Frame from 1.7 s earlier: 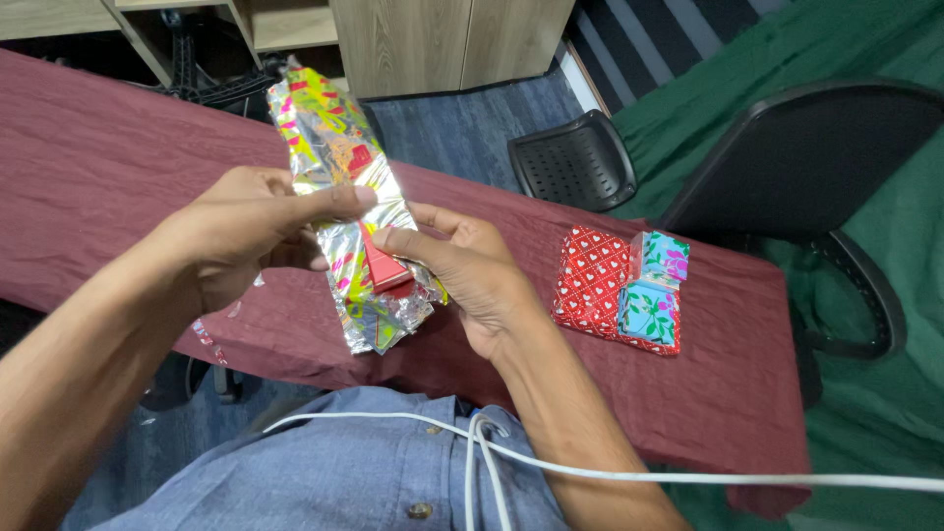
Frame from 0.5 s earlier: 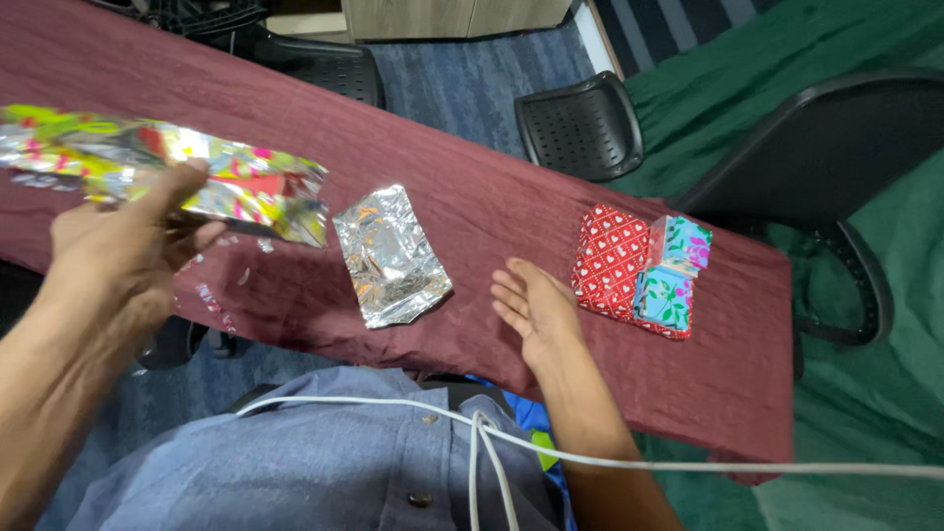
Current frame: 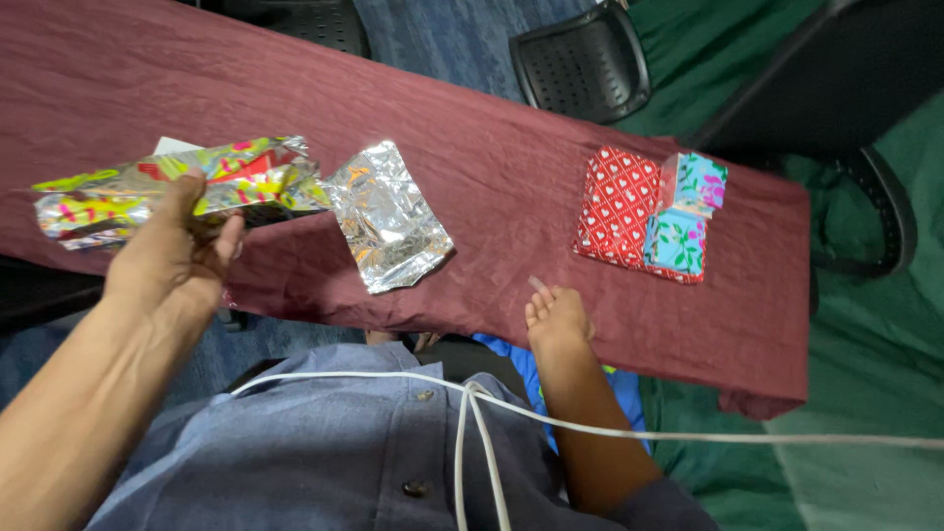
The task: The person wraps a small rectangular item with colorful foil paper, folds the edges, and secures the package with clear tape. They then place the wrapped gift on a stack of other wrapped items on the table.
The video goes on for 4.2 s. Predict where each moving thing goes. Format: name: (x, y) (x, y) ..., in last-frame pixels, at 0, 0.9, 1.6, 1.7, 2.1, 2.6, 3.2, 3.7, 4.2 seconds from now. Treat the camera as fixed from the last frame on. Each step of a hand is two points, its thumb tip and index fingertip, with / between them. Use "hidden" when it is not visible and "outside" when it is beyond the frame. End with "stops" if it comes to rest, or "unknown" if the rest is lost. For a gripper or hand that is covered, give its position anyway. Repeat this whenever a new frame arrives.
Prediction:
red box in colorful foil wrapping paper: (184, 189) (243, 189) (250, 192) (247, 193) (245, 195) (253, 197) (261, 200) stops
left hand: (190, 178)/(198, 181) (250, 174)/(255, 179) (259, 180)/(262, 185) (255, 182)/(259, 184) (254, 183)/(255, 187) (263, 187)/(262, 189) (272, 189)/(270, 194) stops
right hand: (557, 289)/(554, 288) (556, 302)/(561, 299) (557, 299)/(555, 311) (552, 299)/(551, 311) (553, 302)/(554, 304) stops

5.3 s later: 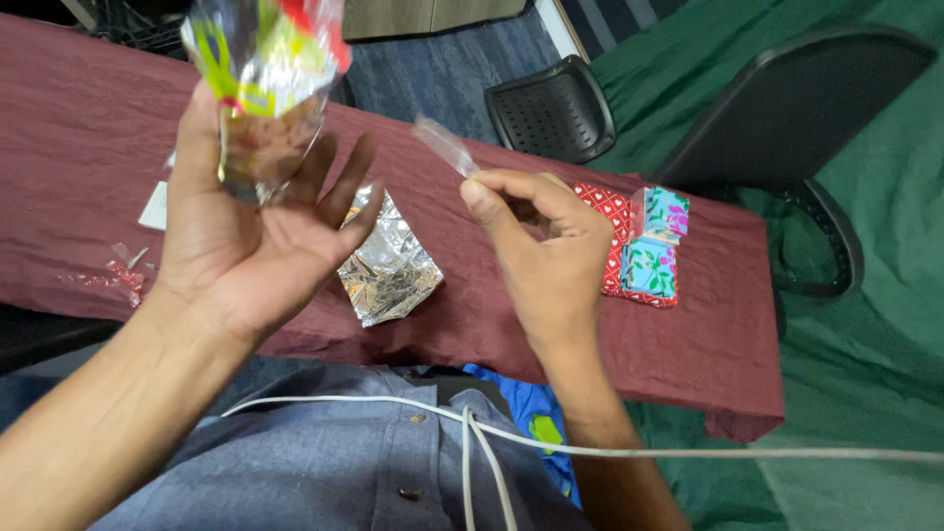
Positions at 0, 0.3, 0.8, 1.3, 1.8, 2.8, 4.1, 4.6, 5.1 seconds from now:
red box in colorful foil wrapping paper: (270, 74) (265, 45) (202, 40) (193, 14) (199, 7) (217, 39) (175, 72) (186, 75) (190, 90)
strip of clear tape: (444, 146) (415, 127) (346, 109) (332, 95) (329, 108) hidden hidden hidden hidden
left hand: (202, 87)/(306, 104) (114, 11)/(277, 25) outside/(189, 0) outside outside (175, 13)/(218, 20) (244, 75)/(216, 77) (265, 90)/(249, 87) (279, 105)/(266, 106)
right hand: (472, 194)/(477, 180) (447, 162)/(451, 160) (382, 142)/(390, 129) (339, 125)/(350, 110) (373, 136)/(341, 134) (358, 169)/(347, 146) (324, 68)/(313, 101) (317, 74)/(320, 117) (317, 93)/(317, 138)

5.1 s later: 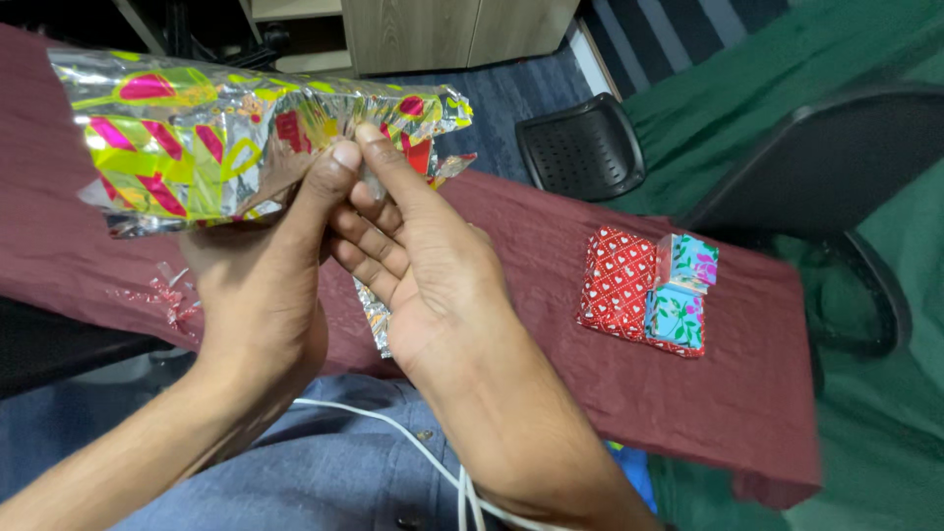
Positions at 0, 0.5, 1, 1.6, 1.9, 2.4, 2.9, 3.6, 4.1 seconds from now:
red box in colorful foil wrapping paper: (265, 136) (271, 144) (250, 134) (237, 132) (249, 142) (333, 175) (355, 223) (349, 228) (341, 232)
left hand: (344, 154)/(331, 153) (360, 176)/(350, 168) (318, 146)/(295, 156) (287, 121)/(285, 129) (273, 129)/(293, 140) (317, 155)/(350, 178) (357, 199)/(360, 206) (324, 203)/(359, 239) (326, 184)/(369, 202)
right hand: (376, 142)/(369, 179) (385, 139)/(380, 195) (365, 155)/(350, 172) (334, 138)/(365, 167) (331, 148)/(390, 182) (367, 184)/(369, 206) (378, 203)/(390, 223) (362, 206)/(393, 222) (360, 207)/(390, 224)

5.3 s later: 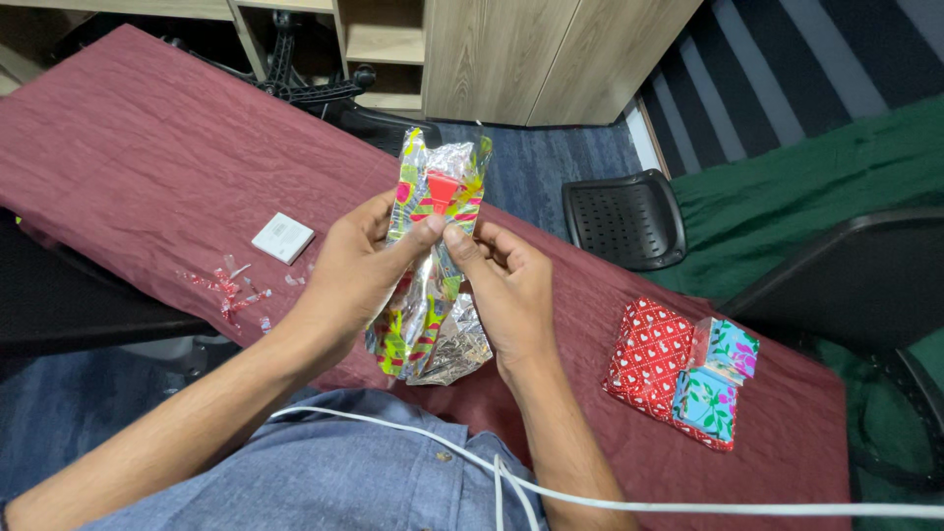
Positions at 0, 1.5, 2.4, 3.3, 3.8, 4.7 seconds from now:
red box in colorful foil wrapping paper: (429, 254) (429, 245) (414, 248) (428, 244) (420, 263) (422, 216)
left hand: (436, 221)/(446, 202) (397, 142)/(426, 160) (445, 173)/(445, 139) (359, 145)/(362, 78) (385, 172)/(400, 135) (416, 185)/(431, 160)
right hand: (453, 233)/(448, 221) (447, 219)/(480, 154) (440, 198)/(451, 130) (450, 215)/(468, 143) (443, 244)/(488, 135) (447, 212)/(466, 191)

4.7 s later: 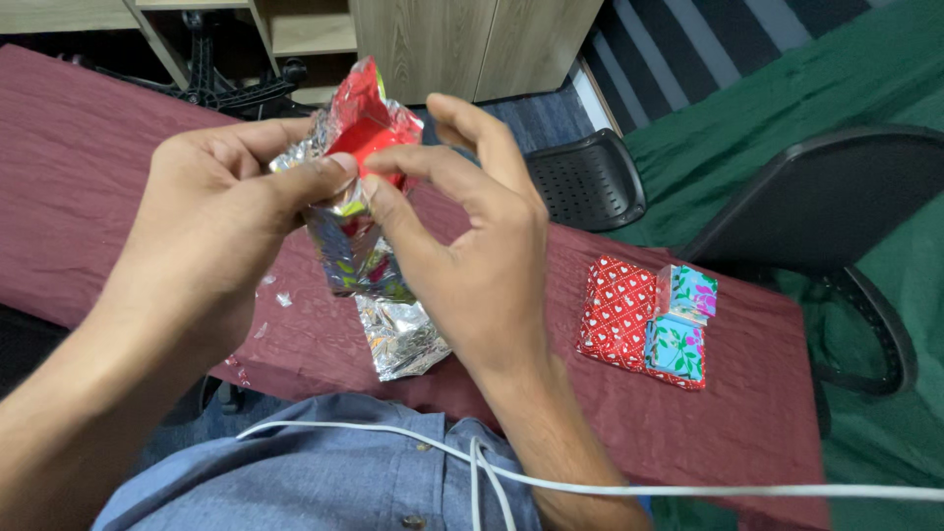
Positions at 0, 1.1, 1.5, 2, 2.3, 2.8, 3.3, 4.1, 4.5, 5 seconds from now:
red box in colorful foil wrapping paper: (354, 199) (412, 217) (396, 232) (390, 240) (386, 242) (390, 239) (403, 235) (383, 271) (395, 285) (405, 287)
small piece of clear tape: hidden hidden (491, 117) hidden hidden hidden (482, 165) (419, 144) (433, 153) (449, 152)
left hand: (342, 167)/(358, 141) (395, 189)/(413, 159) (368, 187)/(379, 169) (360, 186)/(372, 165) (361, 190)/(372, 164) (359, 204)/(364, 175) (332, 194)/(350, 169) (361, 205)/(361, 142) (379, 199)/(365, 166) (375, 243)/(365, 186)
right hand: (377, 190)/(393, 166) (465, 142)/(446, 157) (544, 95)/(519, 101) (403, 165)/(399, 178) (399, 161)/(392, 175) (412, 125)/(395, 155) (522, 140)/(499, 143) (391, 209)/(429, 139) (400, 214)/(445, 148) (419, 205)/(464, 144)

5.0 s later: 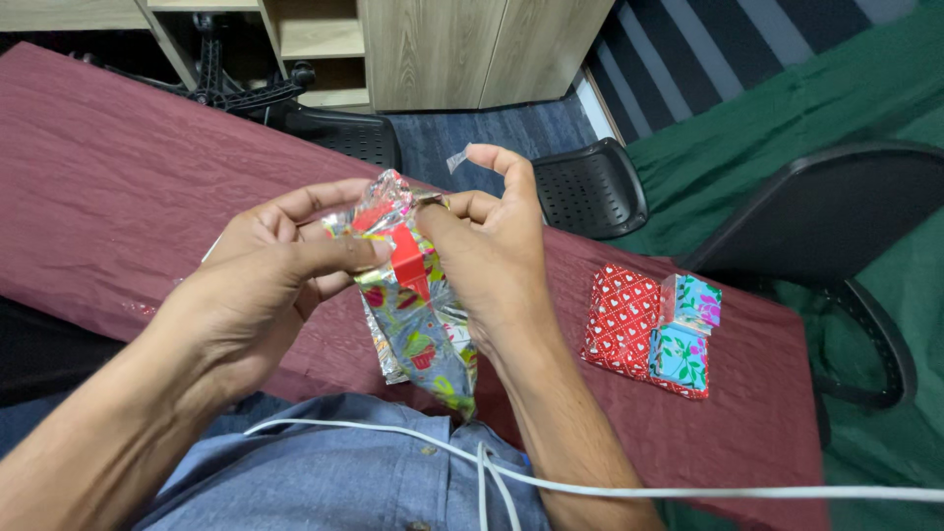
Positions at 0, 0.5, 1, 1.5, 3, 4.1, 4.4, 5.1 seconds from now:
red box in colorful foil wrapping paper: (409, 292) (407, 296) (421, 318) (419, 329) (403, 366) stops
small piece of clear tape: (456, 159) (441, 163) (438, 172) (432, 198) hidden hidden hidden hidden
left hand: (381, 248)/(371, 191) (358, 256)/(345, 213) (362, 272)/(403, 246) (364, 280)/(403, 263) (383, 308)/(435, 311) (380, 316)/(434, 313) (372, 318)/(434, 318) (382, 296)/(377, 271)
right hand: (424, 211)/(470, 151) (415, 220)/(453, 155) (413, 230)/(449, 165) (411, 229)/(443, 189) (468, 278)/(416, 278) (427, 369)/(422, 332) (423, 365)/(440, 328) (431, 357)/(444, 317)

